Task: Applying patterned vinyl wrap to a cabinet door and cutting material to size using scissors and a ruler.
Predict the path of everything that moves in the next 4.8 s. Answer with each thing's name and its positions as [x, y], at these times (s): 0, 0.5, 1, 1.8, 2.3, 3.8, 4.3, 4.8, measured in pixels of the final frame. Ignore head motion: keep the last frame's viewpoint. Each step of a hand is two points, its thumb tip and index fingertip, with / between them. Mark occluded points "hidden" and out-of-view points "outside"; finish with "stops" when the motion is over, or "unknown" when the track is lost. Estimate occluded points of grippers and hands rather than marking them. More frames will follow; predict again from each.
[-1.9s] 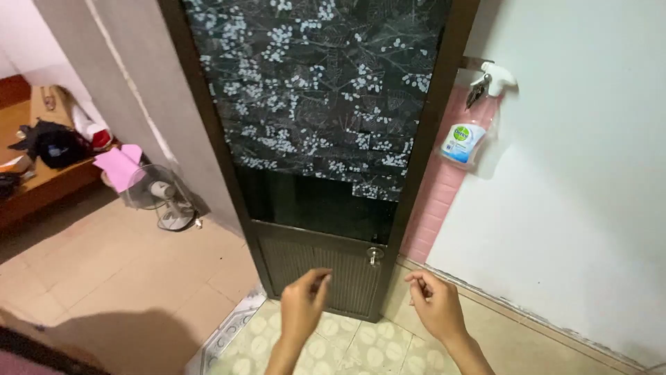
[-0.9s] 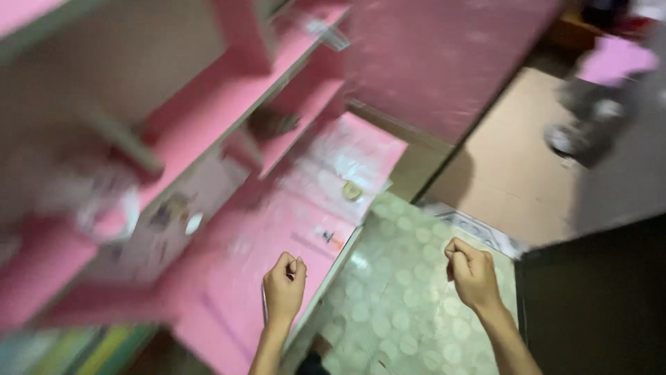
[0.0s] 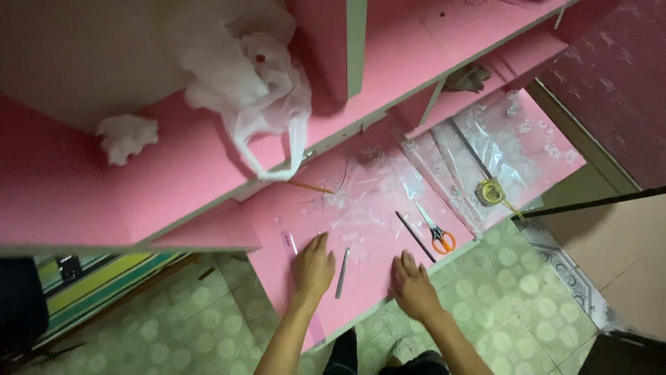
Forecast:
small floral-patterned vinyl piece: [410, 185] [410, 185] [410, 185] [408, 183] [435, 197] hidden outside [322, 338]
left hand: [331, 252]/[326, 233] [377, 150]/[372, 166] [357, 157]/[355, 157] [394, 193]/[394, 189] [426, 218]/[426, 203] unknown
right hand: [393, 287]/[397, 257] [402, 292]/[396, 258] [410, 299]/[394, 257] [420, 293]/[393, 258] [461, 209]/[440, 209] unknown

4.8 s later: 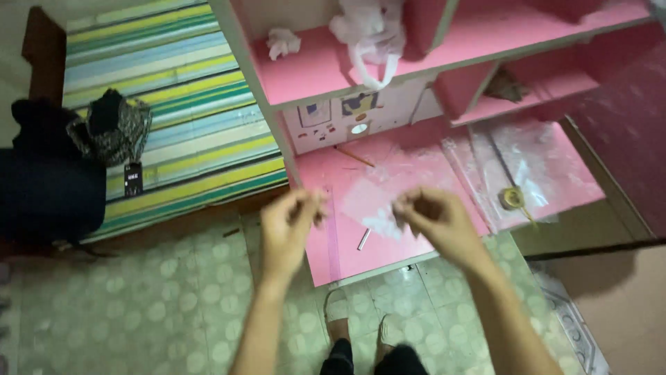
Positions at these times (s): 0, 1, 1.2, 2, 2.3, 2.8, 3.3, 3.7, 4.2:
translucent pink ruler: [332, 232] [311, 263] [323, 249] [313, 255] [323, 248] [329, 240] [338, 229] stops
small floral-patterned vinyl piece: [373, 208] [339, 245] [338, 250] [341, 242] stops
left hand: [319, 194]/[328, 199] [327, 292]/[325, 291] [337, 276]/[331, 279] [332, 287]/[327, 288] [340, 279]/[335, 281] [343, 269]/[335, 268] [337, 243]/[332, 229] [341, 239]/[336, 219] [343, 239]/[337, 219]
right hand: [392, 209]/[393, 205] [357, 248]/[353, 247] [346, 247]/[349, 255] [333, 268]/[338, 259] [348, 252]/[337, 242] [350, 253]/[342, 236] [358, 255]/[353, 247] stops

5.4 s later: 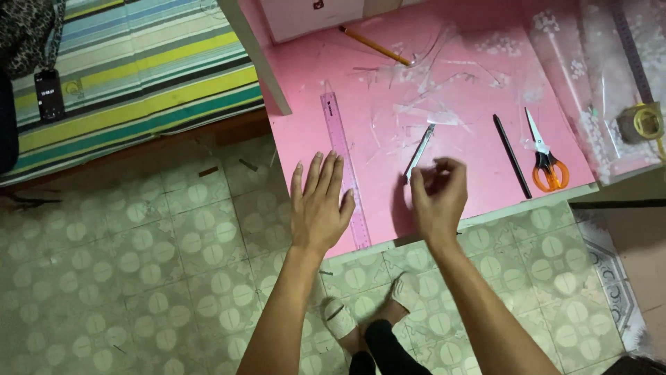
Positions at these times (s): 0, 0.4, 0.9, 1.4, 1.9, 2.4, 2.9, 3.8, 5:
translucent pink ruler: [347, 172] [345, 172] [343, 172] [341, 173] [342, 173] [342, 174] [343, 175] [338, 173] [331, 170]
slim silver utility knife: [419, 152] [414, 152] [361, 159] [351, 163] [353, 170] [355, 189] [362, 212] [436, 174] hidden
left hand: [352, 191]/[342, 158] [351, 191]/[341, 159] [348, 194]/[339, 159] [330, 199]/[340, 160] [330, 198]/[339, 159] [352, 190]/[341, 159] [351, 192]/[340, 159] [339, 193]/[344, 162] [346, 188]/[337, 159]
right hand: [415, 170]/[435, 162] [415, 162]/[424, 160] [361, 181]/[363, 165] [356, 189]/[357, 163] [356, 194]/[358, 173] [356, 212]/[360, 190] [364, 242]/[368, 213] [444, 200]/[443, 179] [358, 101]/[355, 96]

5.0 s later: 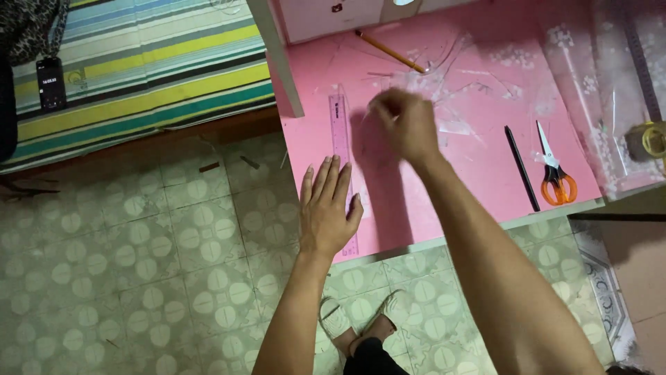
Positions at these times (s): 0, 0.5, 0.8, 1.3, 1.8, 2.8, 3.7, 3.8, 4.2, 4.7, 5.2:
translucent pink ruler: [343, 175] [341, 178] [325, 193] [295, 227] [343, 208] [365, 193] stops
slim silver utility knife: hidden [455, 181] [455, 181] [455, 181] [455, 181] [455, 181] [455, 181] [455, 181] [455, 181] [452, 164] [378, 186]
small floral-patterned vinyl piece: hidden [356, 189] [352, 193] [343, 193] [361, 192] stops
left hand: [358, 193]/[351, 164] [348, 193]/[345, 166] [325, 221]/[292, 196] [293, 270]/[303, 277] [356, 232]/[352, 230] [374, 207]/[365, 176] [374, 207]/[365, 175] [374, 207]/[365, 175] [374, 207]/[366, 175] [374, 207]/[366, 175] [367, 206]/[364, 176]
right hand: [373, 107]/[370, 101] [364, 210]/[370, 193] [362, 207]/[360, 197] [351, 214]/[350, 198] [403, 208]/[398, 195] [404, 203]/[400, 197] [405, 203]/[400, 197] [404, 203]/[400, 197] [402, 202]/[400, 194] [462, 183]/[457, 168] [378, 203]/[377, 183]

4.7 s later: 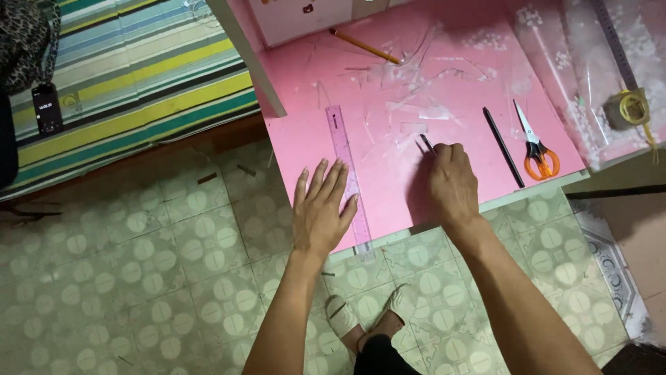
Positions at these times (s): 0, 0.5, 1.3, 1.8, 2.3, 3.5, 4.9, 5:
translucent pink ruler: [350, 182] [348, 184] [347, 184] [348, 184] [345, 183] [339, 183] [277, 241] [284, 235]
slim silver utility knife: [431, 148] [360, 175] [355, 185] [359, 201] [384, 196] [393, 176] [340, 202] [337, 212]
small floral-patterned vinyl piece: [350, 184] [350, 184] [350, 184] [350, 184] [350, 184] [350, 184] [319, 192] [319, 195]
left hand: [358, 196]/[348, 166] [352, 196]/[346, 167] [335, 199]/[344, 168] [354, 196]/[346, 168] [347, 196]/[345, 168] [342, 195]/[335, 167] [279, 266]/[290, 272] [287, 259]/[295, 258]
right hand: [442, 166]/[437, 152] [362, 192]/[360, 173] [364, 202]/[361, 183] [368, 225]/[365, 201] [385, 216]/[385, 199] [382, 179]/[384, 168] [324, 207]/[322, 189] [324, 210]/[337, 199]

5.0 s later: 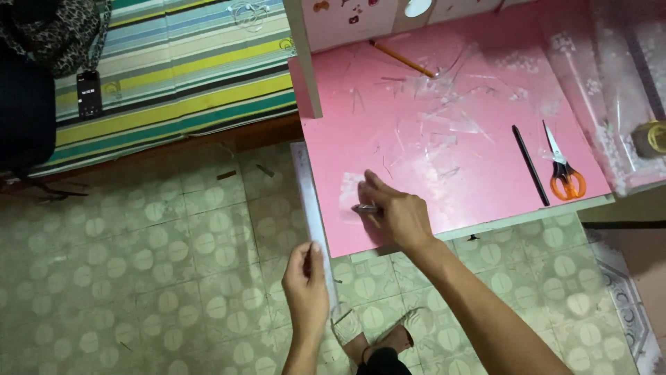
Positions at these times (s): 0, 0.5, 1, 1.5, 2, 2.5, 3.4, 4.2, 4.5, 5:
translucent pink ruler: [315, 227] [362, 197] [364, 192] stops
slim silver utility knife: [367, 209] [401, 195] [400, 190] [397, 196] [396, 193] [398, 193] [421, 165] [367, 171] [365, 172] [368, 185]
small floral-patterned vinyl piece: [351, 192] [364, 184] [364, 184] [364, 184] [364, 184] [364, 184] [364, 184] hidden hidden hidden
left hand: [317, 249]/[323, 250] [374, 214]/[358, 210] [371, 201]/[362, 174] [369, 198]/[362, 171] [371, 198]/[362, 170] [370, 198]/[363, 170] [370, 199]/[362, 171] [356, 209]/[360, 170] [348, 211]/[359, 169] [353, 203]/[359, 171]
right hand: [354, 206]/[368, 197] [398, 197]/[385, 177] [395, 189]/[391, 169] [381, 205]/[387, 184] [378, 207]/[385, 183] [379, 205]/[387, 182] [426, 167]/[420, 163] [370, 184]/[368, 165] [371, 185]/[366, 171] [377, 200]/[371, 184]

